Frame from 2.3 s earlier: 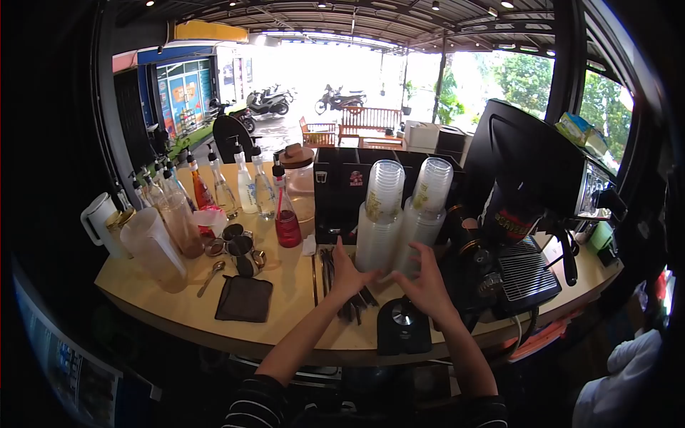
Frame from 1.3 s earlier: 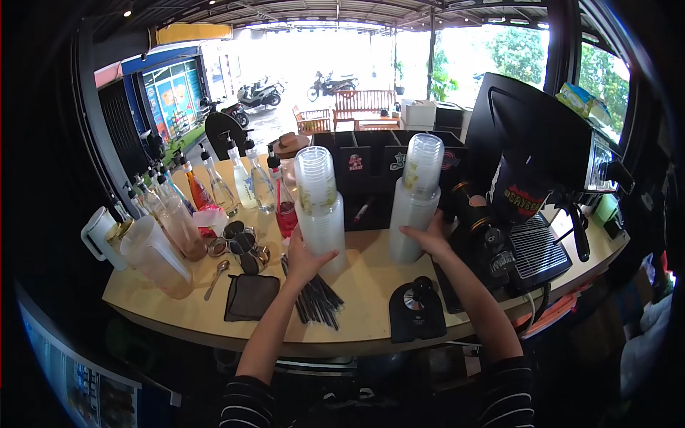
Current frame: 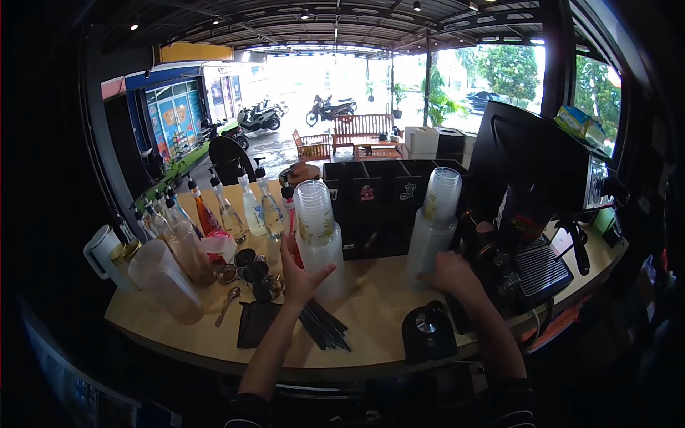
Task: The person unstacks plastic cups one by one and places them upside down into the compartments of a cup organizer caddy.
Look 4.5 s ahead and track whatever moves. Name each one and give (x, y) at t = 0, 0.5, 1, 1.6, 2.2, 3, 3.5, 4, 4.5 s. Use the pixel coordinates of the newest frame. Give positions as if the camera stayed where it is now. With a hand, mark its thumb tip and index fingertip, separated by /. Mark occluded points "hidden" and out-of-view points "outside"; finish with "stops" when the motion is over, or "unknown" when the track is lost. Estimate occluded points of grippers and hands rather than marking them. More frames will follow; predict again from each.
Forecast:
stack of clear plastic cups: (319, 241) (311, 237) (314, 246) (315, 253) (307, 231) stops
clear plastic cup: hidden (306, 209) (308, 199) (307, 198) (275, 197) (276, 267) (303, 272) (297, 271) (305, 271)
left hand: (333, 267)/(289, 233) (327, 260)/(303, 230) (326, 262)/(302, 230) (319, 245)/(296, 222) (260, 244)/(223, 198) (253, 283)/(250, 256) (295, 311)/(275, 262) (288, 302)/(265, 255) (291, 296)/(275, 251)
right hand: (418, 280)/(436, 266) (309, 257)/(323, 197) (306, 242)/(320, 200) (304, 243)/(322, 197) (311, 227)/(308, 165) (320, 264)/(304, 253) (347, 238)/(330, 242) (339, 267)/(326, 252) (345, 267)/(334, 252)

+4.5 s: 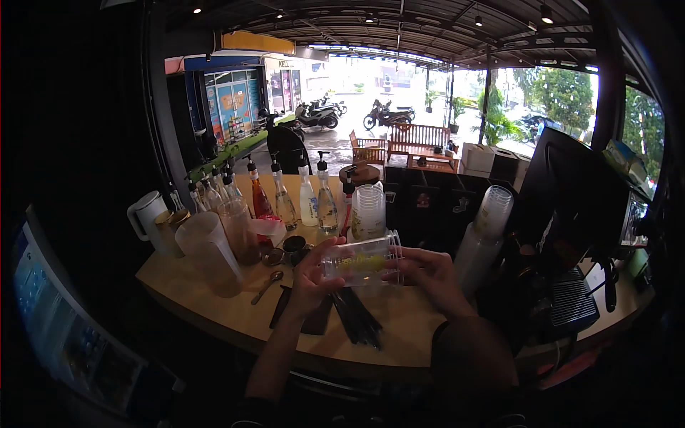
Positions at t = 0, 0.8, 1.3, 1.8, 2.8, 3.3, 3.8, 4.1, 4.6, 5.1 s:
stack of clear plastic cups: (368, 223) (368, 223) (368, 223) (368, 223) (370, 238) (368, 239) (369, 245) (370, 233) stops
clear plastic cup: (362, 261) (404, 213) (406, 151) (400, 177) hidden hidden hidden hidden hidden hidden
clear plastic cup: hidden hidden hidden hidden (369, 212) (369, 215) (332, 202) (311, 228) (301, 227) (305, 202)
left hand: (344, 282)/(335, 239) (416, 242)/(382, 176) (382, 221)/(371, 186) (377, 218)/(371, 190) (382, 267)/(353, 230) (377, 260)/(353, 232) (380, 260)/(360, 229) (354, 248)/(346, 231) (310, 228)/(301, 218) (308, 208)/(306, 205)
right hand: (400, 263)/(391, 248) (405, 241)/(421, 189) (407, 150)/(414, 123) (397, 184)/(398, 171) (382, 269)/(398, 231) (363, 255)/(379, 221) (367, 216)/(376, 201) (370, 224)/(376, 206) (357, 232)/(358, 215) (341, 252)/(338, 239)

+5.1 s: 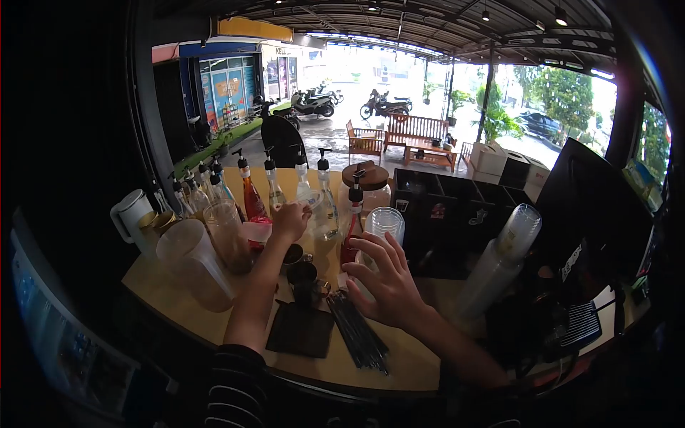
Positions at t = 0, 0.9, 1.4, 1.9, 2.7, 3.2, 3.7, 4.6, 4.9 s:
clear plastic cup: (303, 207) (329, 290) (377, 290) (399, 297) (408, 288) (431, 279) (484, 206) (455, 187) (455, 189)
left hand: (307, 214)/(305, 211) (304, 322)/(288, 258) (355, 303)/(345, 266) (382, 327)/(370, 274) (398, 315)/(381, 262) (442, 303)/(413, 251) (452, 272)/(440, 208) (426, 248)/(416, 225) (429, 249)/(416, 225)
right hand: (353, 285)/(350, 270) (375, 273)/(367, 282) (432, 287)/(417, 291) (447, 302)/(430, 291) (449, 305)/(436, 289) (459, 313)/(470, 281) (489, 221)/(507, 179) (449, 200)/(452, 185) (448, 203)/(451, 192)

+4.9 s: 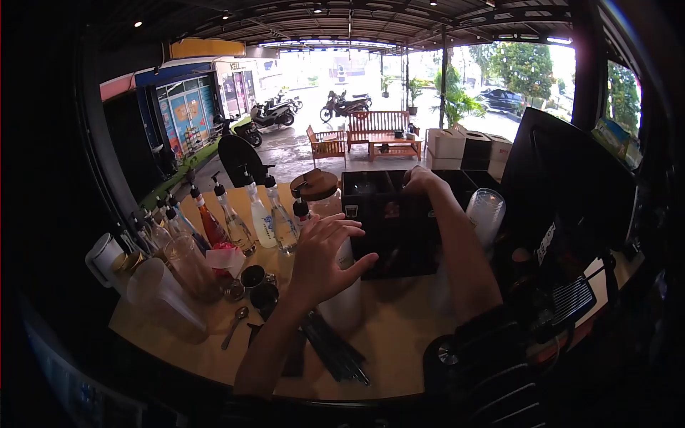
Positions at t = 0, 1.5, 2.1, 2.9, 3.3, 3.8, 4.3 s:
clear plastic cup: hidden (330, 242) (274, 292) (306, 322) (317, 321) (321, 327) (343, 321)
left hand: (375, 257)/(358, 233) (349, 298)/(325, 264) (267, 319)/(223, 235) (267, 328)/(273, 305) (278, 320)/(284, 301) (312, 356)/(285, 299) (330, 351)/(307, 293)
right hand: (402, 199)/(405, 186) (326, 289)/(348, 238) (315, 326)/(297, 252) (353, 340)/(340, 325) (361, 328)/(344, 311) (369, 331)/(353, 315) unknown

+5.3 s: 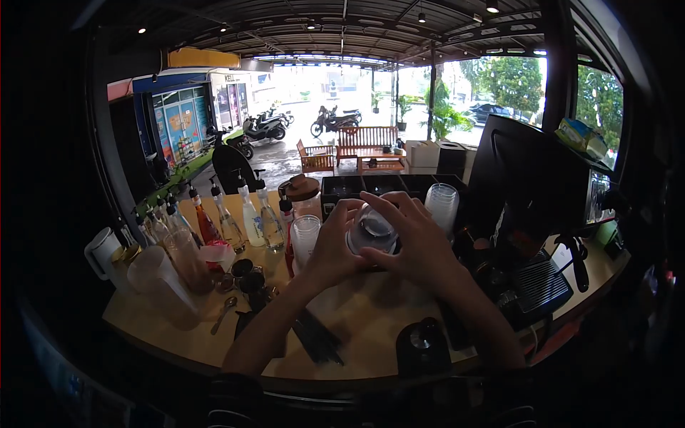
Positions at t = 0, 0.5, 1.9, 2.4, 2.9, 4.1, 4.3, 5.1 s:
stack of clear plastic cups: (307, 251) (307, 251) (307, 251) (307, 251) (307, 251) (314, 275) (310, 268) (310, 268)
clear plastic cup: (372, 232) (417, 151) (420, 185) (420, 184) hidden hidden hidden hidden
clear plastic cup: hidden hidden hidden hidden (304, 235) (300, 224) (277, 226) (241, 305)
left hand: (384, 256)/(364, 203) (371, 205)/(362, 179) (360, 221)/(367, 192) (363, 222)/(367, 192) (322, 222)/(309, 185) (327, 283)/(293, 244) (278, 279)/(247, 235) (238, 324)/(222, 291)
right hand: (370, 246)/(375, 198) (409, 149)/(413, 123) (425, 199)/(416, 192) (424, 194)/(414, 183) (342, 207)/(348, 186) (304, 264)/(320, 218) (299, 261)/(302, 203) (288, 308)/(273, 297)

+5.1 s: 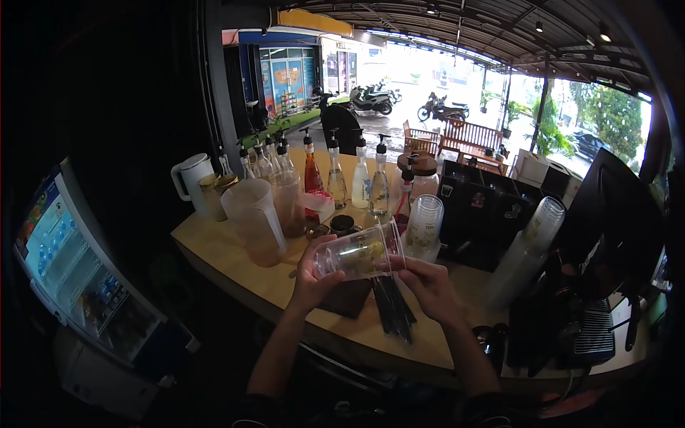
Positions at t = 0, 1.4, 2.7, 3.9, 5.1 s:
clear plastic cup: (359, 255) (386, 251) (465, 159) (458, 174) (461, 174)
left hand: (343, 273)/(333, 236) (368, 248)/(365, 234) (439, 222)/(432, 194) (437, 223)/(430, 193) (426, 265)/(410, 231)
right hand: (402, 270)/(390, 256) (421, 272)/(413, 262) (462, 155)/(466, 133) (458, 188)/(461, 170) (410, 257)/(439, 214)

